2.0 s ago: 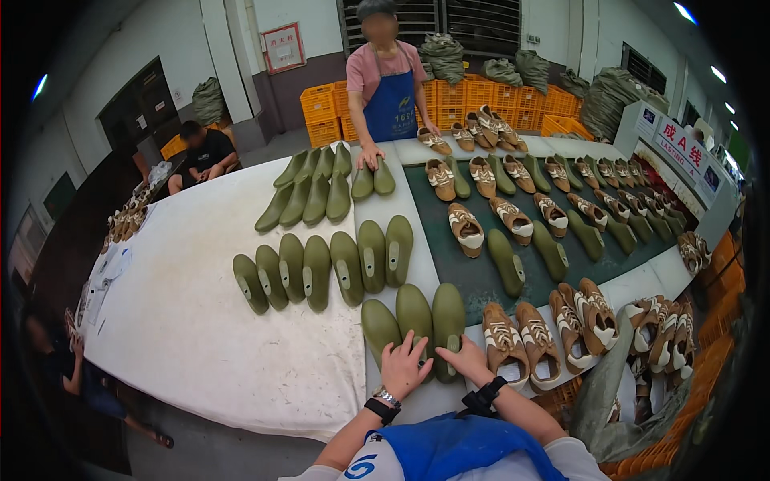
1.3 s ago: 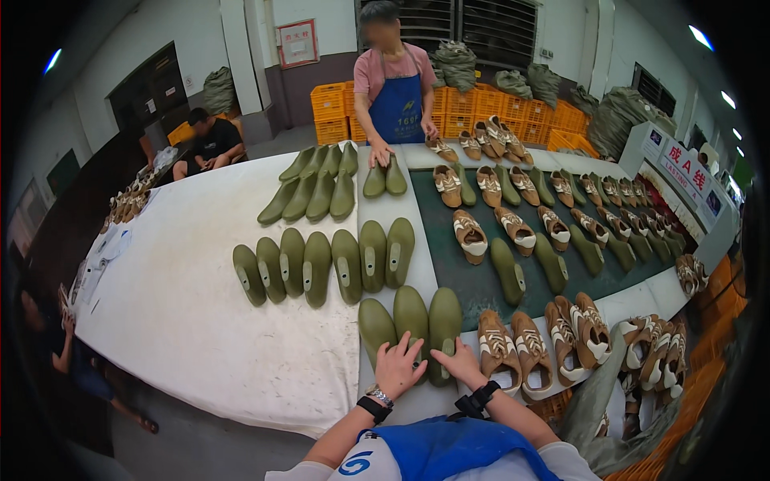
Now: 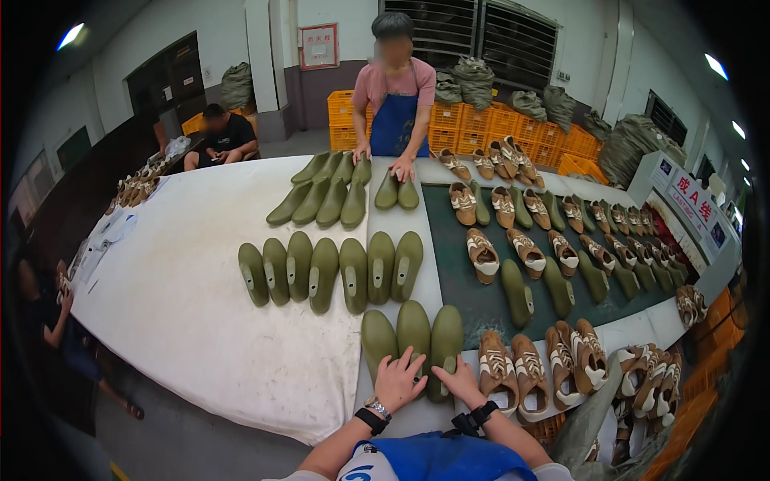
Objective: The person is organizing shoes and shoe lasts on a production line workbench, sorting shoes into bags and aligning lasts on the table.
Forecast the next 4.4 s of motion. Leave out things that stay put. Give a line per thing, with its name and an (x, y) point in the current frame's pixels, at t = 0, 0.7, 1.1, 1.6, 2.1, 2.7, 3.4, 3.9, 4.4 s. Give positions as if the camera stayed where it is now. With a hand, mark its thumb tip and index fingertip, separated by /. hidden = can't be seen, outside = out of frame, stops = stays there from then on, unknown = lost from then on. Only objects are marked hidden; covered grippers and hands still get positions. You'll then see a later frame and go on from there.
green shoe last: (445, 345) (455, 347) (452, 353) (452, 353) (452, 353) (452, 353) (454, 341) (484, 285) (506, 290)
pair of brown and white shoes: hidden hidden (663, 386) (664, 387) (667, 345) (424, 211) (384, 219) stops
left hand: (424, 377)/(422, 356) (426, 377)/(426, 356) (413, 372)/(415, 350) (456, 364)/(455, 344) (419, 364)/(419, 346) (428, 380)/(421, 359) (420, 375)/(415, 355) (414, 372)/(408, 354) (406, 371)/(398, 354)
right hand: (435, 370)/(453, 356) (437, 369)/(454, 359) (468, 404)/(470, 393) (636, 409)/(652, 398) (679, 359)/(673, 358) (406, 190)/(417, 193) (433, 400)/(434, 385) (477, 312)/(472, 310) (504, 334)/(496, 327)

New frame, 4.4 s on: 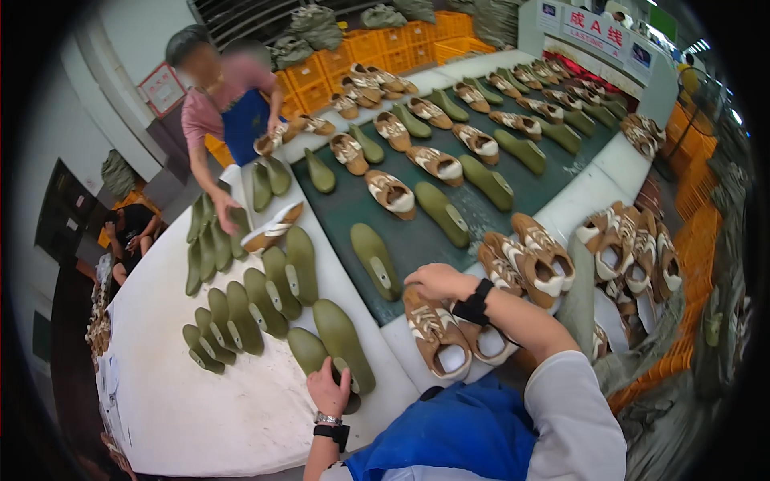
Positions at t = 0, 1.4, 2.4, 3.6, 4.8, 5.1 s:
green shoe last: (375, 260) (375, 260) (381, 249) (386, 242) (382, 240) (399, 242)
brown and white shoe: (436, 332) (421, 327) (342, 222) (334, 222) (343, 211) (343, 211)
left hand: (346, 371)/(330, 359) (296, 426)/(276, 428) (297, 430)/(283, 436) (298, 431)/(282, 438) (297, 425)/(284, 432) (292, 422)/(278, 417)
right hand: (420, 289)/(409, 283) (453, 341)/(451, 332) (378, 260)/(366, 252) (344, 256)/(332, 248) (402, 259)/(403, 243) (431, 277)/(423, 263)

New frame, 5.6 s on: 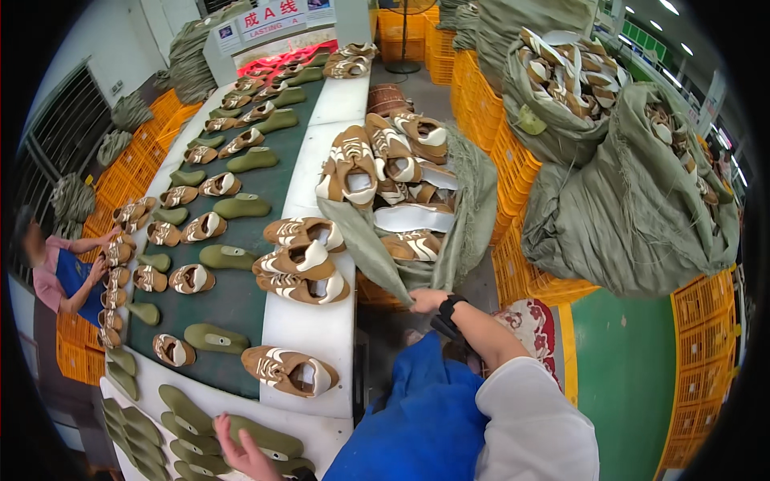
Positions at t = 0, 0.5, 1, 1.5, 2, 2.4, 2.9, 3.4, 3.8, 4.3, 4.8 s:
brown and white shoe: (413, 219) (404, 227) (400, 234) (420, 221) (409, 227) (266, 323) (301, 322) (299, 311) stops
gray-green woven sack: (415, 228) (415, 209) stops
left hand: (239, 434)/(223, 417) (315, 365)/(309, 349) (330, 338)/(321, 325) (341, 329)/(335, 312) (348, 332)/(337, 312) (264, 344)/(270, 323) (328, 395)/(299, 380) (332, 392)/(310, 378) (333, 396)/(310, 382) stops
right hand: (412, 308)/(408, 300) (428, 223)/(430, 216) (410, 208)/(419, 205) (448, 241)/(454, 229) (444, 291)/(450, 271) (354, 364)/(343, 337) (346, 341)/(339, 329) (431, 219)/(428, 213) (419, 219)/(420, 220) (429, 218)/(431, 214) (428, 203)/(434, 200)

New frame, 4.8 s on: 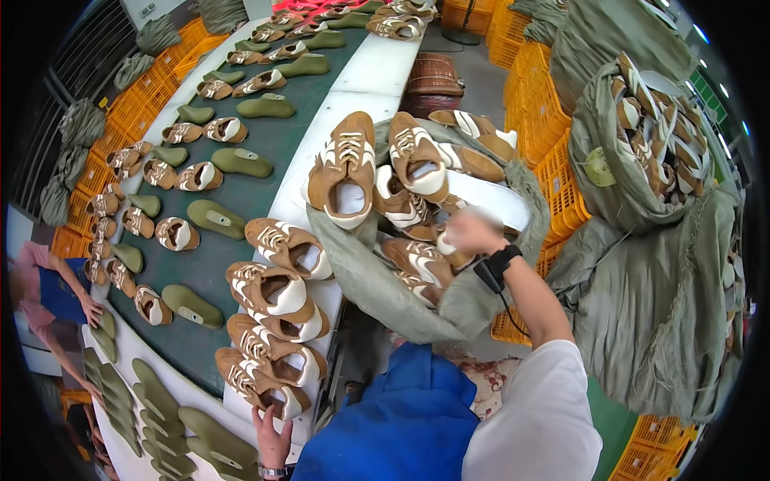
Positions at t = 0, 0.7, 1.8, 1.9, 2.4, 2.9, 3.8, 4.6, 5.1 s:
brown and white shoe: (457, 238) (381, 344) (485, 282) (477, 293) (400, 273) (410, 286) hidden hidden hidden
brown and white shoe: (349, 170) (349, 170) (349, 170) (349, 170) (349, 170) (361, 208) (398, 260) stops
brown and white shoe: hidden hidden hidden hidden (467, 200) (467, 200) (467, 200) (453, 227) (413, 222)
left hand: (290, 426)/(272, 408) (328, 373)/(305, 336) (380, 359)/(388, 329) (388, 323)/(403, 295) (342, 339)/(340, 340) (352, 327)/(349, 329) (369, 308)/(355, 303) (296, 180)/(304, 185) (323, 159)/(325, 163)
right hand: (447, 236)/(455, 232) (468, 271)/(434, 264) (498, 275)/(499, 271) (496, 285)/(497, 279) (418, 307)/(415, 300) (372, 266)/(359, 248) (290, 217)/(281, 218) (467, 199)/(469, 172) (431, 240)/(418, 213)

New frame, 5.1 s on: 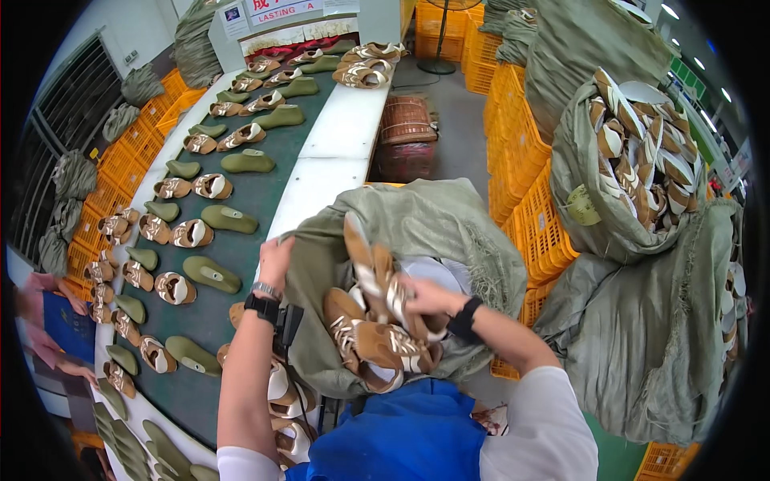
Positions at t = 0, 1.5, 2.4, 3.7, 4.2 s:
brown and white shoe: (387, 289) (418, 291) hidden hidden hidden
brown and white shoe: (431, 275) (432, 231) (376, 314) outside outside
left hand: (293, 236)/(296, 238) (291, 236)/(293, 236) (314, 273)/(315, 285) outside outside
right hand: (405, 305)/(392, 279) (444, 202)/(440, 207) (440, 269)/(416, 274) outside outside

